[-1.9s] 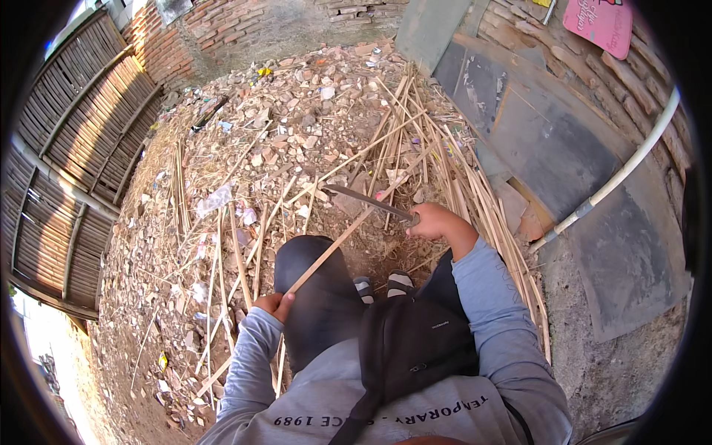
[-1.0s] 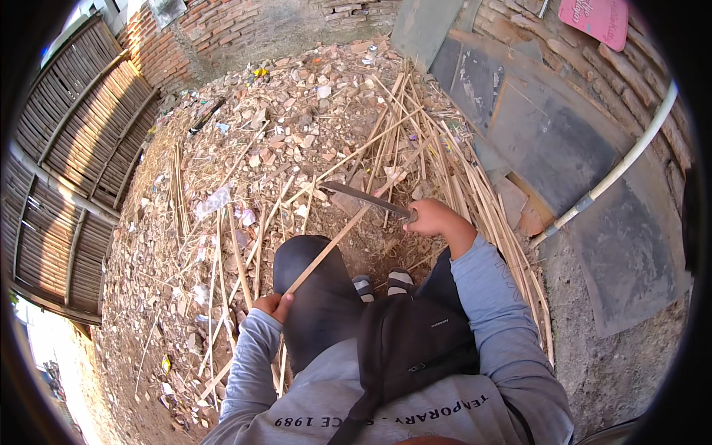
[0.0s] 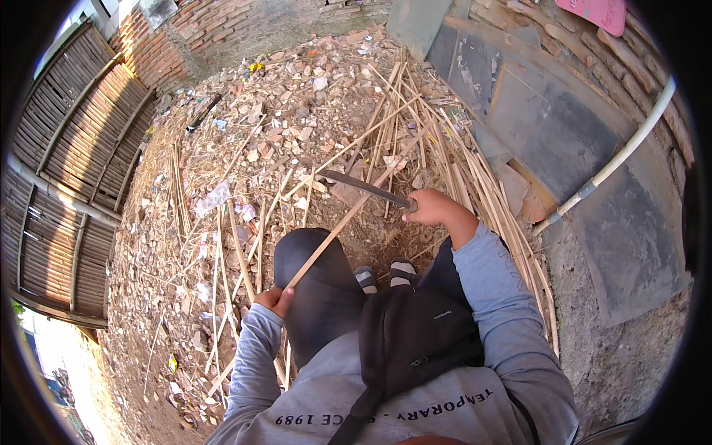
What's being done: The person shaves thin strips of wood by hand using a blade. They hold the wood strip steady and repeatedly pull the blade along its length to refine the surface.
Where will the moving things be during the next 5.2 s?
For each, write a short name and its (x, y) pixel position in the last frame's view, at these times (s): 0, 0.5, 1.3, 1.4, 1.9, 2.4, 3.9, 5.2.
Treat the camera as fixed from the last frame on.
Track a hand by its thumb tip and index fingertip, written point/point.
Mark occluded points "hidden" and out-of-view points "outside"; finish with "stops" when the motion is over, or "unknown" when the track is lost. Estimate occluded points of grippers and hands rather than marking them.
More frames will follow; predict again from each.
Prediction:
long metal knife: (370, 189) (369, 187) (365, 185) (367, 187) (370, 178) (369, 193) (363, 195) (357, 207)
right hand: (405, 219)/(414, 208) (405, 220)/(413, 209) (403, 221)/(410, 207) (404, 221)/(410, 208) (406, 214)/(412, 201) (409, 220)/(411, 207) (403, 226)/(406, 210) (400, 233)/(403, 219)

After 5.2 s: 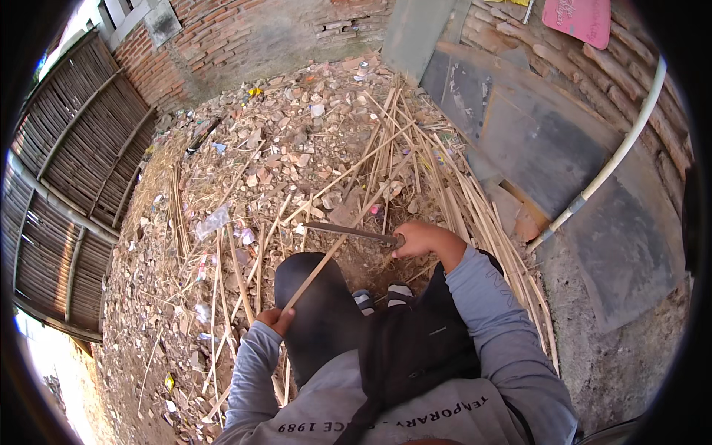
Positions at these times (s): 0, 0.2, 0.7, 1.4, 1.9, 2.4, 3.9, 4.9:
long metal knife: (355, 231) (372, 208) (366, 214) (367, 213) (367, 215) stops
right hand: (397, 257)/(399, 242) (404, 241)/(410, 231) (401, 248)/(409, 238) stops

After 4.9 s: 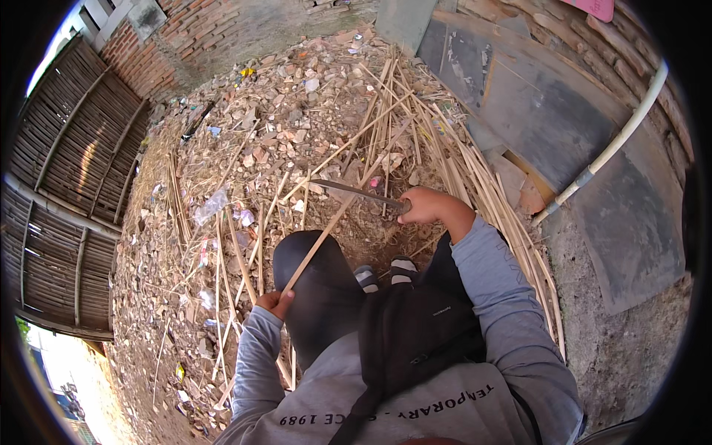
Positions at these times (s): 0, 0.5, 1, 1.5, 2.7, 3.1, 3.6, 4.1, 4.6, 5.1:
long metal knife: (360, 192) (360, 195) (359, 194) (359, 194) (357, 194) (355, 195) (365, 185) (357, 211) (367, 193) (371, 186)

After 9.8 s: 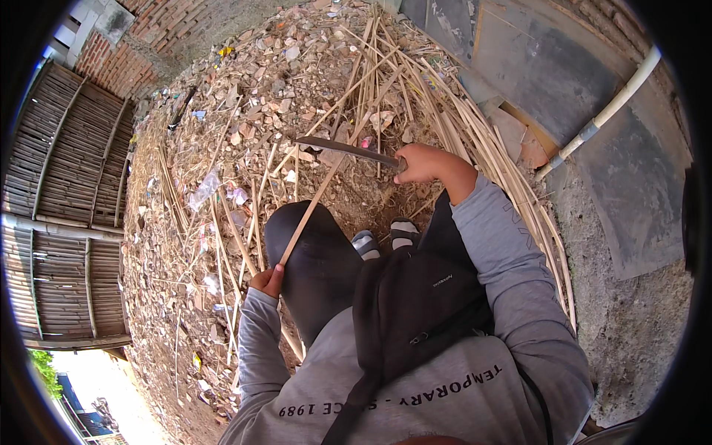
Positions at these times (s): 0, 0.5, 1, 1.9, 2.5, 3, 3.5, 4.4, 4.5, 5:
long metal knife: (352, 150) (352, 151) (365, 144) (363, 136) (358, 145) (342, 170) (342, 176) (362, 131) (348, 163) (347, 163)
right hand: (399, 183)/(401, 165) (400, 179)/(401, 165) (416, 167)/(413, 158) (404, 169)/(411, 157) (404, 173)/(410, 159) (394, 186)/(399, 171) (394, 187)/(397, 171) (400, 168)/(406, 154) (397, 181)/(400, 165) (395, 180)/(399, 164)

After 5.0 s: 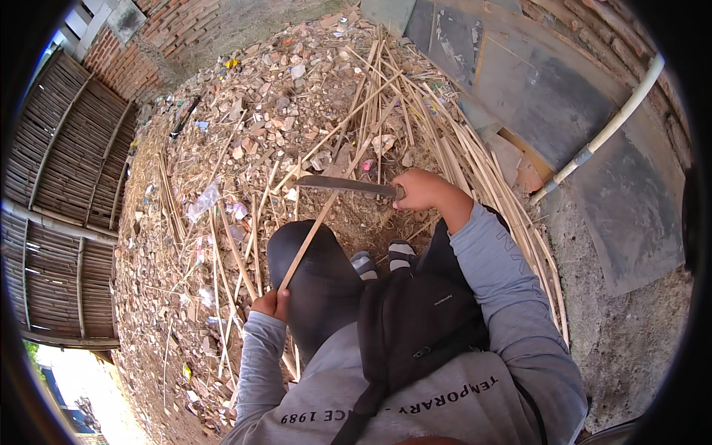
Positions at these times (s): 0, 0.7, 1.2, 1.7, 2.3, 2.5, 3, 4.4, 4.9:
long metal knife: (352, 185) (358, 168) (353, 173) (360, 158) (362, 156) (354, 168) (358, 162) (356, 161) (362, 159)

